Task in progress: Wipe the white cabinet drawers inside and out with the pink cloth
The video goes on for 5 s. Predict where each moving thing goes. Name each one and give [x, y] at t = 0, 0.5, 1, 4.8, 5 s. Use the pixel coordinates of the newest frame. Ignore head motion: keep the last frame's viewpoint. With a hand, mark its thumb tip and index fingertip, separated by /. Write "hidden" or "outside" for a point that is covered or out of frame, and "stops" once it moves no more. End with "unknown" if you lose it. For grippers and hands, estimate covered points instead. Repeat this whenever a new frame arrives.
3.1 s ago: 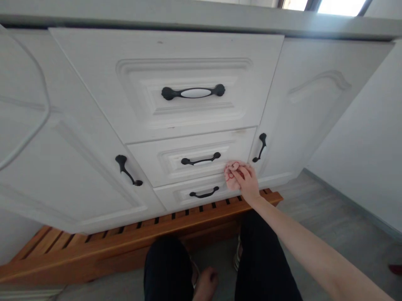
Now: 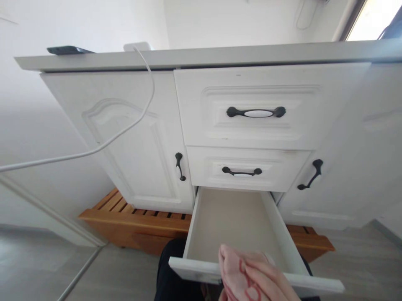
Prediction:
pink patterned cloth: hidden [227, 205] [203, 196] [207, 215] [199, 252]
white bottom drawer with black handle: hidden [245, 266] [238, 259] [239, 263] [240, 263]

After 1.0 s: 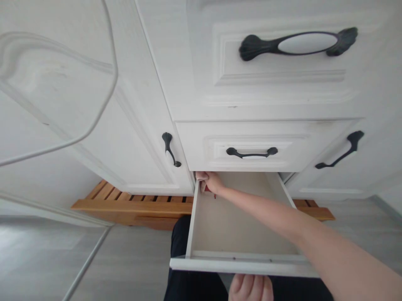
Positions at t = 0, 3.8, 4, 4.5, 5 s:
pink patterned cloth: [203, 180] [209, 200] [204, 239] [210, 185] [253, 179]
left hand: [261, 282]/[268, 279] [265, 293]/[270, 277] stops
right hand: [199, 176]/[197, 173] [204, 203]/[201, 201] [203, 238]/[201, 238] [209, 180]/[204, 180] [248, 182]/[250, 177]

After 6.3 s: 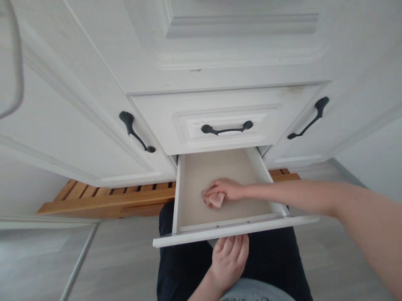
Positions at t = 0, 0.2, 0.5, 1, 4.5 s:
pink patterned cloth: [214, 199] [223, 201] [196, 157] [195, 220] [318, 212]
right hand: [216, 201]/[207, 196] [219, 201]/[217, 202] [195, 161]/[192, 156] [195, 217]/[190, 216] [325, 224]/[347, 240]

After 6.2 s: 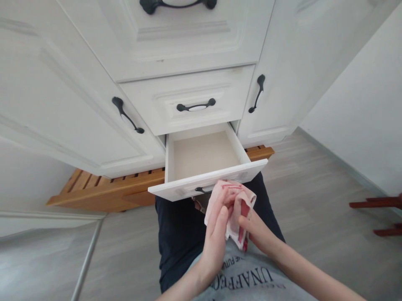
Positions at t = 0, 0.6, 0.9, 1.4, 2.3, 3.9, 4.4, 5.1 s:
pink patterned cloth: [231, 209] [234, 181] [235, 169] [229, 136] [172, 139] [220, 149] [169, 154] [230, 145]
white bottom drawer with black handle: [206, 174] [206, 175] [208, 170] [203, 147] [201, 141] stops

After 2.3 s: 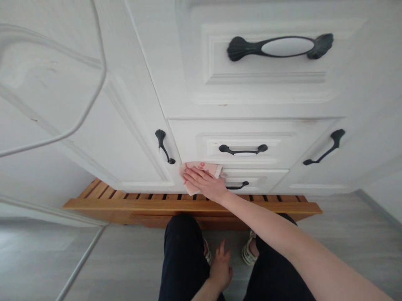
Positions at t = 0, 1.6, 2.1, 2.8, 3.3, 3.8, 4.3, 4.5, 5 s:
pink patterned cloth: [201, 176] [251, 194] [192, 186] [264, 192] [320, 201] [271, 260] [270, 281] [254, 268] [253, 277]
left hand: [227, 272]/[230, 253] [227, 273]/[228, 266] [228, 272]/[229, 266] [229, 275]/[230, 268] [228, 275]/[231, 268] [245, 240]/[258, 241] [256, 272]/[252, 247] [248, 253]/[239, 234] [239, 265]/[235, 244]
right hand: [199, 182]/[184, 174] [253, 199]/[240, 195] [190, 199]/[180, 191] [267, 196]/[255, 197] [319, 203]/[311, 201] [282, 243]/[266, 241] [277, 259]/[263, 241] [278, 246]/[258, 243] [260, 277]/[247, 255]

